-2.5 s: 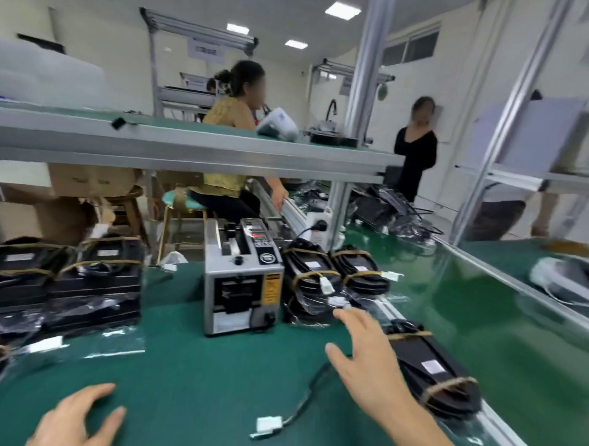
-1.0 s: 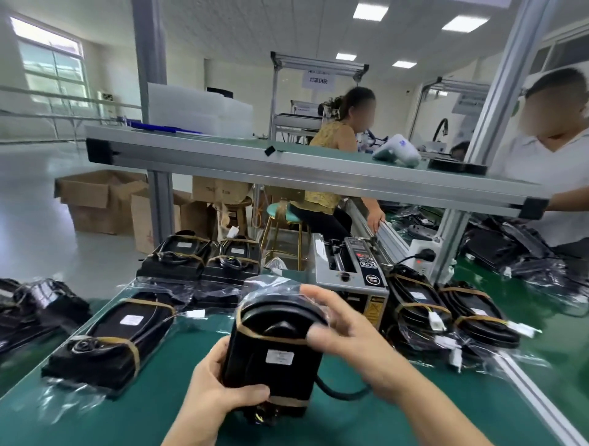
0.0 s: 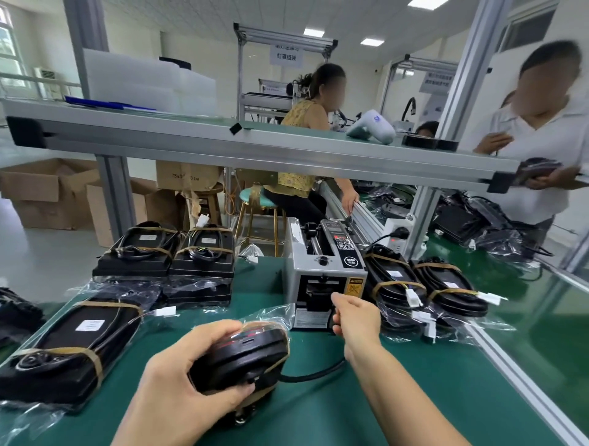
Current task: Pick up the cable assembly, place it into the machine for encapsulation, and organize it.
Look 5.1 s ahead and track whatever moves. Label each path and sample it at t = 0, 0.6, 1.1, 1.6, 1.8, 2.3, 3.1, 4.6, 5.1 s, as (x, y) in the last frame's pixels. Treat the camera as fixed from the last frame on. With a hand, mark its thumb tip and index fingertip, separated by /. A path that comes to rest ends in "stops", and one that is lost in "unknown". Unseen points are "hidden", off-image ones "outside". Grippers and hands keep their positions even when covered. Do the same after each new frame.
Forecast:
black lamp cable assembly with rubber bands: (241, 366) (248, 351) (246, 348) (252, 353) (253, 353) (253, 353) (252, 355) (226, 369) (240, 369)
left hand: (254, 398)/(252, 333) (257, 380)/(243, 317) (257, 370)/(243, 320) (259, 377)/(247, 325) (258, 379)/(248, 326) (260, 371)/(243, 319) (258, 377)/(245, 325) (248, 397)/(227, 332) (215, 397)/(192, 310)
right hand: (335, 297)/(331, 298) (322, 288)/(326, 292) (262, 333)/(262, 347) (261, 339)/(259, 349) (261, 338)/(260, 351) (262, 339)/(261, 351) (256, 340)/(255, 350) (276, 335)/(285, 309) (265, 378)/(252, 336)

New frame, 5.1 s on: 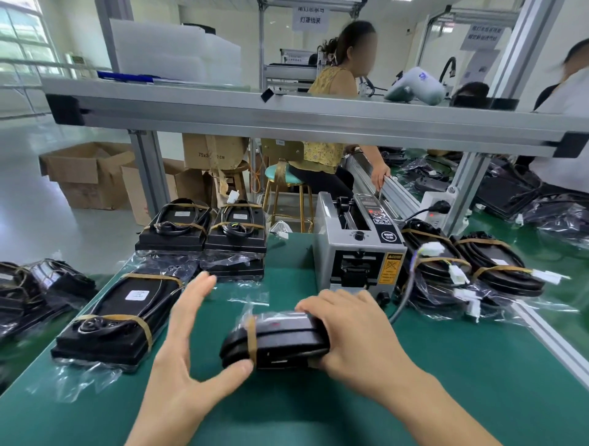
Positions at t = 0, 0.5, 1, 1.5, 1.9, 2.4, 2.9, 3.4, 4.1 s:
black lamp cable assembly with rubber bands: (276, 340) (274, 360) (267, 367) (278, 360) (275, 363) (275, 364) (273, 364) (264, 360) (265, 367)
left hand: (258, 365)/(233, 282) (250, 327)/(257, 327) (253, 320)/(257, 328) (247, 398)/(266, 330) (247, 407)/(254, 343) (253, 410)/(254, 349) (265, 415)/(254, 348) (255, 368)/(255, 350) (246, 365)/(251, 343)
right hand: (304, 349)/(290, 309) (279, 345)/(278, 326) (276, 340)/(277, 348) (275, 318)/(285, 333) (365, 299)/(361, 303) (359, 264)/(364, 271) (297, 332)/(298, 343) (266, 366)/(261, 375) (255, 365)/(254, 373)

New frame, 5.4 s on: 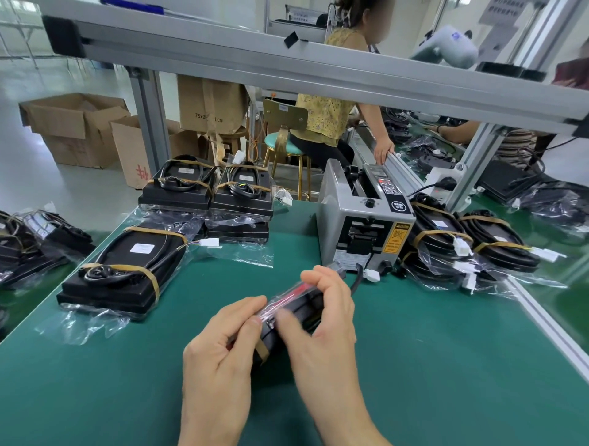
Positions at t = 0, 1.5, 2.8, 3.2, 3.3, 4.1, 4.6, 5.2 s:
black lamp cable assembly with rubber bands: (287, 313) (303, 302) (297, 300) (293, 303) (289, 300) (294, 302) stops
left hand: (256, 318)/(270, 303) (322, 289)/(321, 279) (331, 310)/(325, 260) (332, 305)/(316, 270) (327, 298)/(308, 269) (326, 298)/(303, 271) (325, 298)/(304, 272) (327, 300)/(309, 274)
right hand: (268, 319)/(290, 282) (343, 289)/(342, 284) (369, 234)/(370, 236) (367, 232)/(372, 237) (361, 228)/(361, 234) (322, 281)/(322, 291) (321, 282)/(319, 291) (331, 277)/(342, 270)

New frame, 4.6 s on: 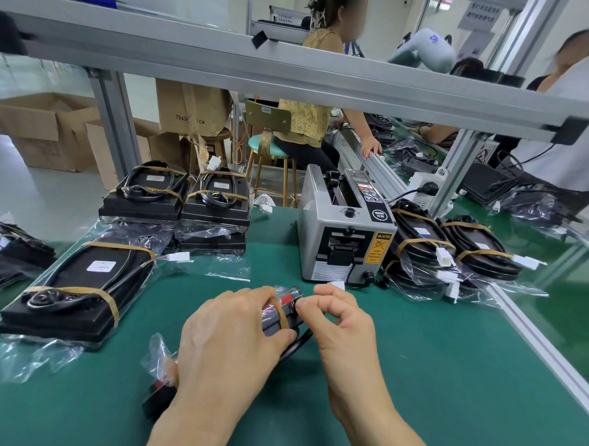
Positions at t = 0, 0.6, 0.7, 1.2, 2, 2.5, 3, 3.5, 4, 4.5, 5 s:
black lamp cable assembly with rubber bands: (267, 326) (270, 324) (271, 323) (262, 315) (262, 327) (270, 335) (256, 330) (254, 292) (269, 294) stops
left hand: (300, 322)/(278, 292) (302, 323)/(282, 294) (302, 324)/(284, 297) (283, 337)/(282, 294) (247, 332)/(234, 252) (289, 327)/(304, 259) (265, 330)/(259, 263) (263, 328)/(241, 271) (270, 331)/(255, 279) (270, 331)/(260, 277) (269, 334)/(260, 278)
right hand: (295, 303)/(292, 314) (307, 297)/(319, 288) (298, 297)/(312, 287) (320, 304)/(326, 306) (284, 273)/(283, 268) (278, 270)/(276, 276) (253, 246)/(249, 260) (356, 246)/(349, 251) (348, 238)/(350, 244) (283, 278)/(280, 291) (276, 278)/(275, 292)

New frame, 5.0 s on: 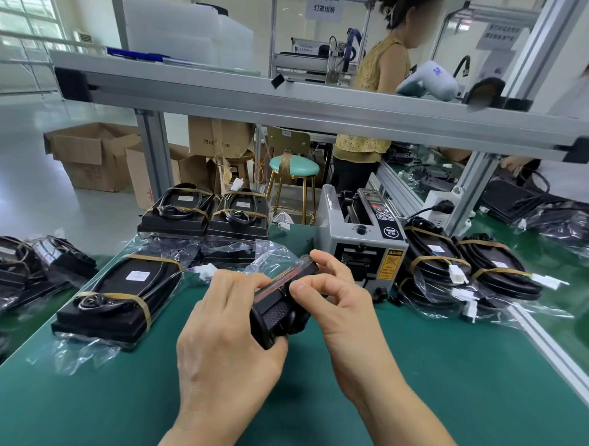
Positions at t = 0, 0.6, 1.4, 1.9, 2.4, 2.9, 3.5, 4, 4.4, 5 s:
black lamp cable assembly with rubber bands: (281, 303) (279, 304) (255, 312) (261, 321) (258, 332) (277, 331) (274, 337) (265, 344) stops
left hand: (282, 340)/(274, 287) (279, 339)/(271, 286) (265, 355)/(232, 288) (237, 366)/(222, 290) (261, 365)/(248, 312) (274, 371)/(257, 327) (277, 381)/(256, 323) (290, 374)/(265, 330) (288, 373)/(265, 330) (286, 370)/(260, 324)
right hand: (288, 288)/(287, 300) (287, 291)/(290, 289) (293, 336)/(304, 262) (280, 329)/(268, 274) (287, 338)/(263, 290) (369, 267)/(363, 268) (360, 256)/(368, 263) (261, 345)/(258, 353) (255, 347)/(253, 357) (257, 343)/(257, 361)

